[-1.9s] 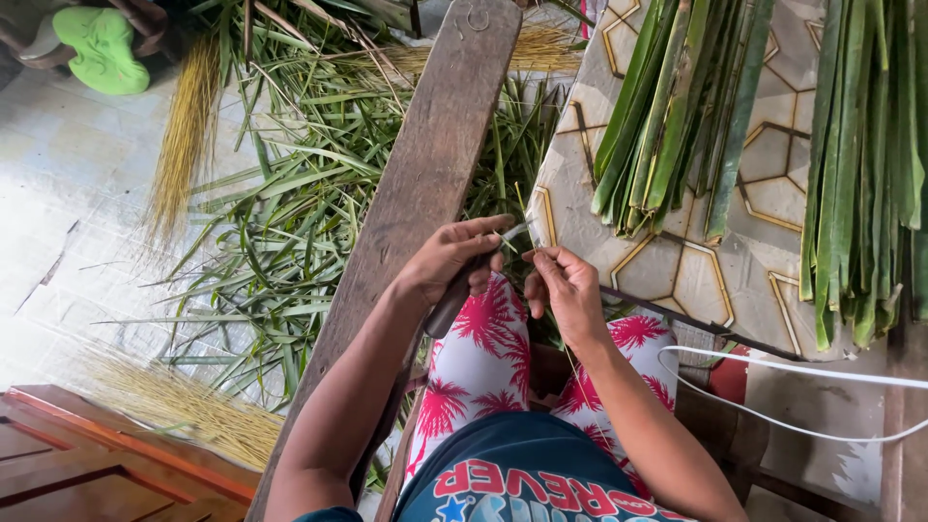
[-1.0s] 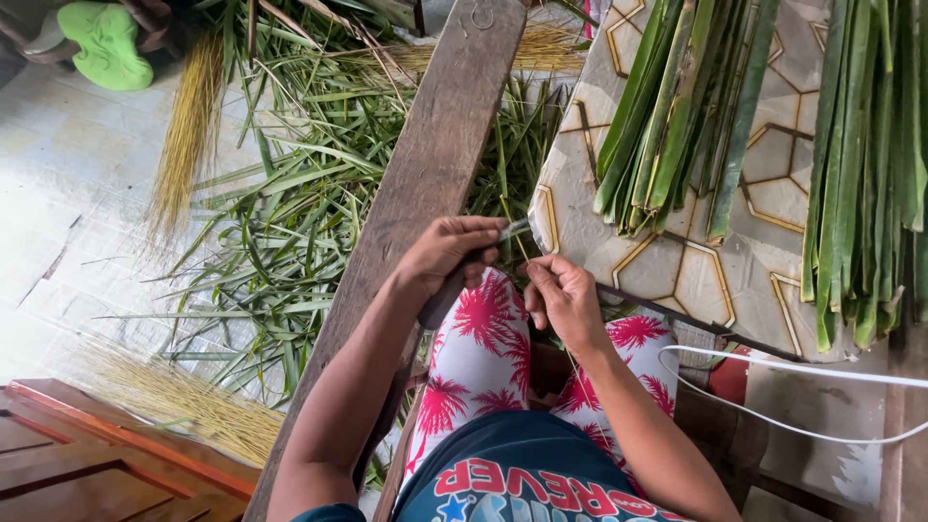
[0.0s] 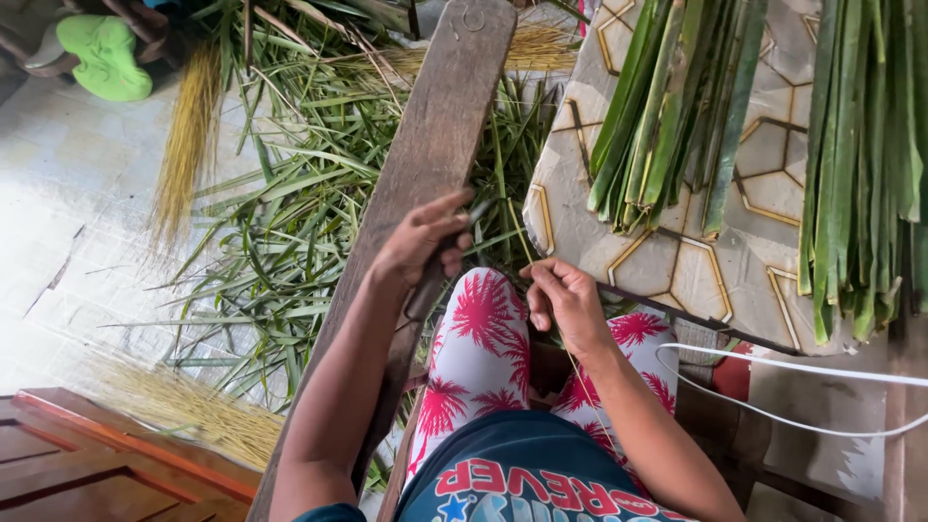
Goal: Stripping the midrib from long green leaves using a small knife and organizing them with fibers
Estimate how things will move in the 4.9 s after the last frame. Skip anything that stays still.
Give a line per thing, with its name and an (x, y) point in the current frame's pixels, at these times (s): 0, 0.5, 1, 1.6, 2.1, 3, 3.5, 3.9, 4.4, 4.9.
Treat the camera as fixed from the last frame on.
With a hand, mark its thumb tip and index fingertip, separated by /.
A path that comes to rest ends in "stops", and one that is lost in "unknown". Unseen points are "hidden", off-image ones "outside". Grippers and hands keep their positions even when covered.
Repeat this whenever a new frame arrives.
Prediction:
small knife with dark handle: (445, 261) (472, 282) (454, 269) (479, 291) (452, 271) (450, 267) (446, 274) (445, 278) (467, 267) (260, 343)
thin leaf midrib: (548, 302) (542, 291) (533, 283) (540, 265) (525, 274) (509, 267) (507, 265) (514, 255) (506, 264) (433, 238)
left hand: (462, 216)/(466, 189) (498, 247)/(508, 238) (478, 227)/(487, 216) (511, 258)/(522, 245) (476, 229)/(485, 218) (468, 228)/(478, 206) (462, 233)/(459, 203) (464, 239)/(470, 209) (498, 268)/(502, 249) (321, 203)/(319, 206)
right hand: (536, 267)/(524, 272) (531, 266)/(521, 276) (532, 285)/(522, 291) (536, 265)/(532, 266) (530, 284)/(526, 291) (515, 275)/(514, 276) (512, 270)/(514, 273) (516, 266)/(515, 269) (511, 275)/(509, 274) (531, 307)/(528, 317)

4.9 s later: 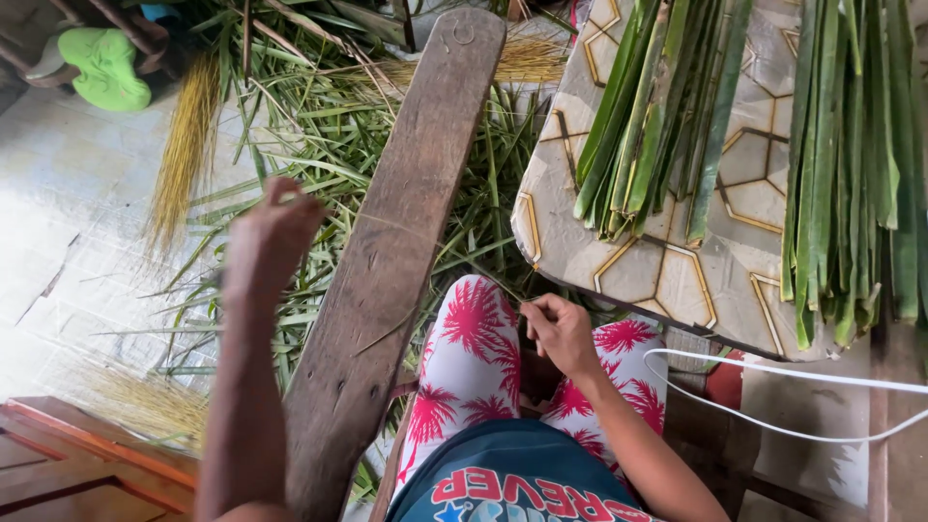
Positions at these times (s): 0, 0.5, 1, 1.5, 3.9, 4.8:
small knife with dark handle: (257, 344) (74, 411) (132, 407) (181, 402) (504, 227) (504, 231)
left hand: (317, 206)/(316, 208) (91, 396)/(37, 412) (147, 447)/(139, 461) (191, 362)/(187, 369) (521, 188)/(530, 194) (518, 189)/(525, 199)
right hand: (525, 309)/(522, 319) (540, 330)/(538, 340) (531, 342)/(529, 349) (530, 353)/(529, 358) (914, 320)/outside (850, 268)/(851, 259)

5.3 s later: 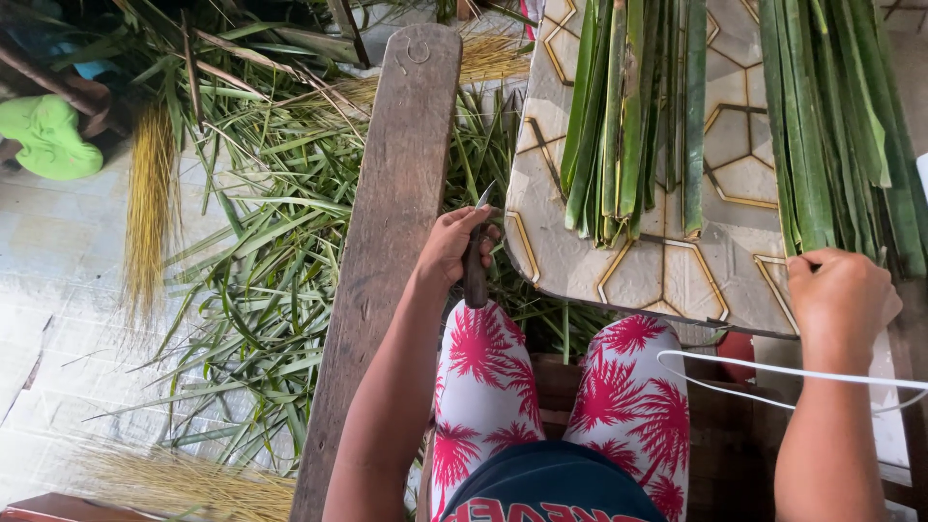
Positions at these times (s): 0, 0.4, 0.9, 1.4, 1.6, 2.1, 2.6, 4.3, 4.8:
small knife with dark handle: (477, 249) (476, 251) (474, 251) (474, 252) (473, 251) (474, 249) (473, 247) (469, 239) (463, 230)
long green palm leaf: hidden hidden hidden hidden (770, 135) (763, 121) (761, 140) (488, 212) (457, 189)
left hand: (484, 206)/(492, 214) (485, 206)/(492, 216) (485, 208)/(489, 216) (485, 208)/(490, 216) (483, 208)/(489, 216) (483, 206)/(488, 214) (488, 206)/(488, 215) (492, 199)/(477, 209) (476, 189)/(474, 177)
right hand: (800, 264)/(808, 267) (801, 272)/(811, 274) (793, 269)/(807, 282) (784, 266)/(797, 278) (772, 246)/(770, 249) (806, 243)/(781, 237) (789, 252)/(801, 213) (923, 469)/(897, 472) (569, 382)/(571, 316)

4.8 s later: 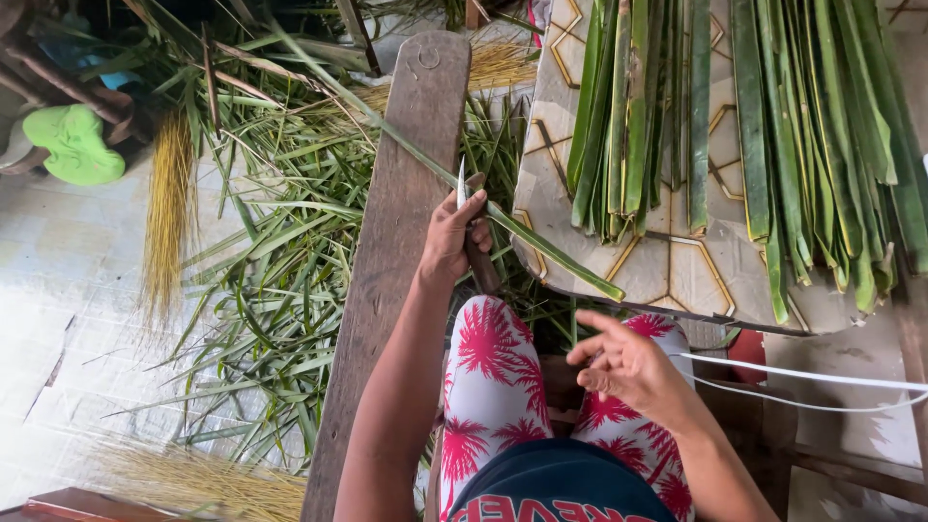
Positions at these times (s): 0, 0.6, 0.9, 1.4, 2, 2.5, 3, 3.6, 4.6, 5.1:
small knife with dark handle: (470, 232) (469, 231) (471, 232) (475, 239) (476, 237) (482, 240) (488, 262) (489, 284) stops
long green palm leaf: (464, 191) (473, 198) (474, 194) (487, 177) (480, 169) (469, 141) (455, 125) (454, 132) (446, 132) (446, 130)
left hand: (482, 191)/(481, 180) (476, 190)/(472, 188) (478, 189)/(475, 185) (479, 187)/(485, 199) (475, 187)/(487, 197) (476, 196)/(487, 194) (489, 221)/(498, 211) (499, 248)/(511, 231) stops
right hand: (577, 377)/(578, 314) (523, 322)/(527, 309) (540, 312)/(531, 315) (556, 272)/(545, 280) (550, 277)/(545, 282) (528, 234)/(536, 235) (530, 225)/(537, 226) (536, 221)/(537, 224) (535, 225)/(537, 227) (529, 227)/(541, 230)

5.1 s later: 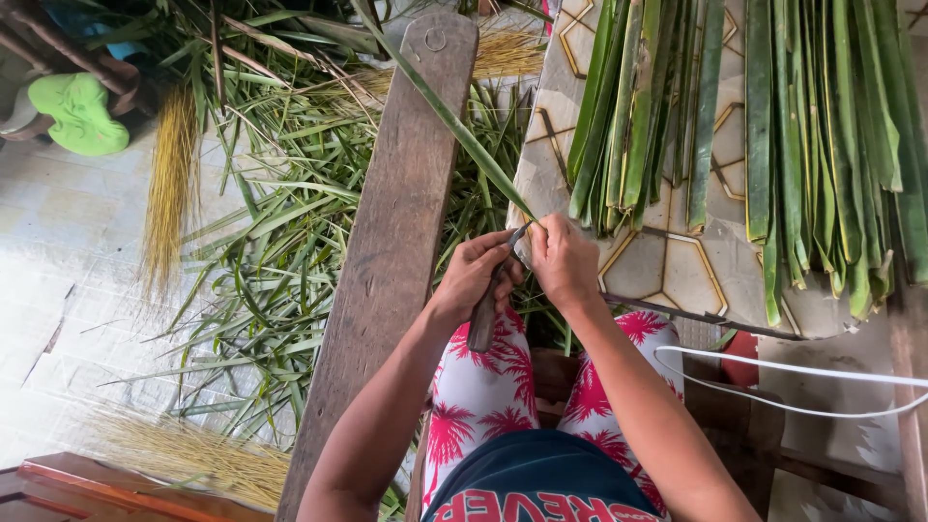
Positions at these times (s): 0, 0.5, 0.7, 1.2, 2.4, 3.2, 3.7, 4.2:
small knife with dark handle: (492, 283) (492, 282) (490, 282) (473, 270) (474, 273) (476, 280) (456, 266) (459, 269)
long green palm leaf: (452, 123) (438, 124) (432, 129) (439, 139) (445, 131) (439, 131) (430, 140) (436, 146)
left hand: (504, 248)/(514, 233) (504, 244)/(513, 232) (505, 244)/(510, 232) (484, 229)/(489, 222) (490, 235)/(494, 227) (496, 242)/(501, 234) (468, 225)/(473, 217) (475, 230)/(480, 222)
right hand: (531, 225)/(543, 230) (525, 230)/(539, 240) (523, 240)/(533, 249) (518, 260)/(526, 273) (515, 268)/(528, 268) (524, 271)/(528, 263) (513, 290)/(520, 285) (532, 309)/(532, 295)

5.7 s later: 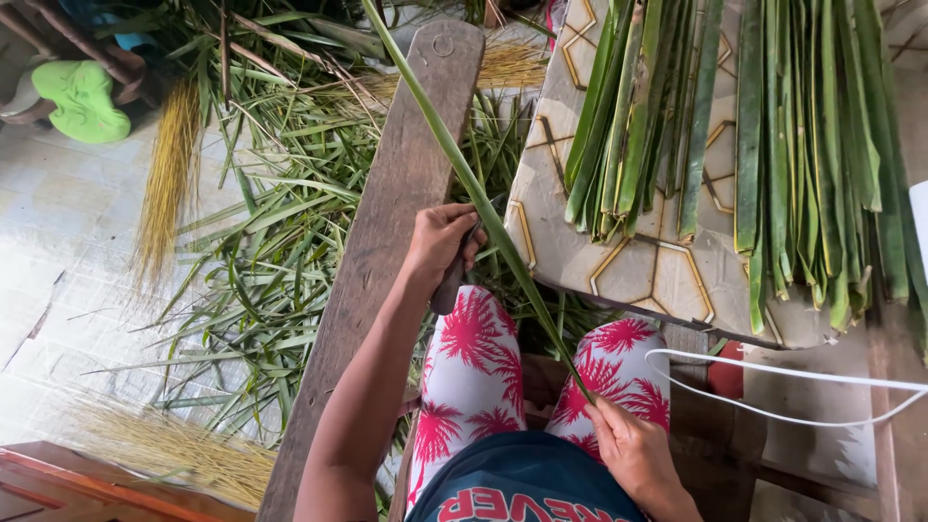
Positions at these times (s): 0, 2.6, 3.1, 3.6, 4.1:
small knife with dark handle: (458, 258) (440, 238) (434, 229) (447, 239) (488, 281)
long green palm leaf: (478, 196) (532, 293) (565, 344) (590, 383) (561, 356)
left hand: (473, 215)/(481, 209) (454, 186)/(456, 179) (442, 185)/(446, 176) (474, 206)/(472, 211) (526, 260)/(516, 266)

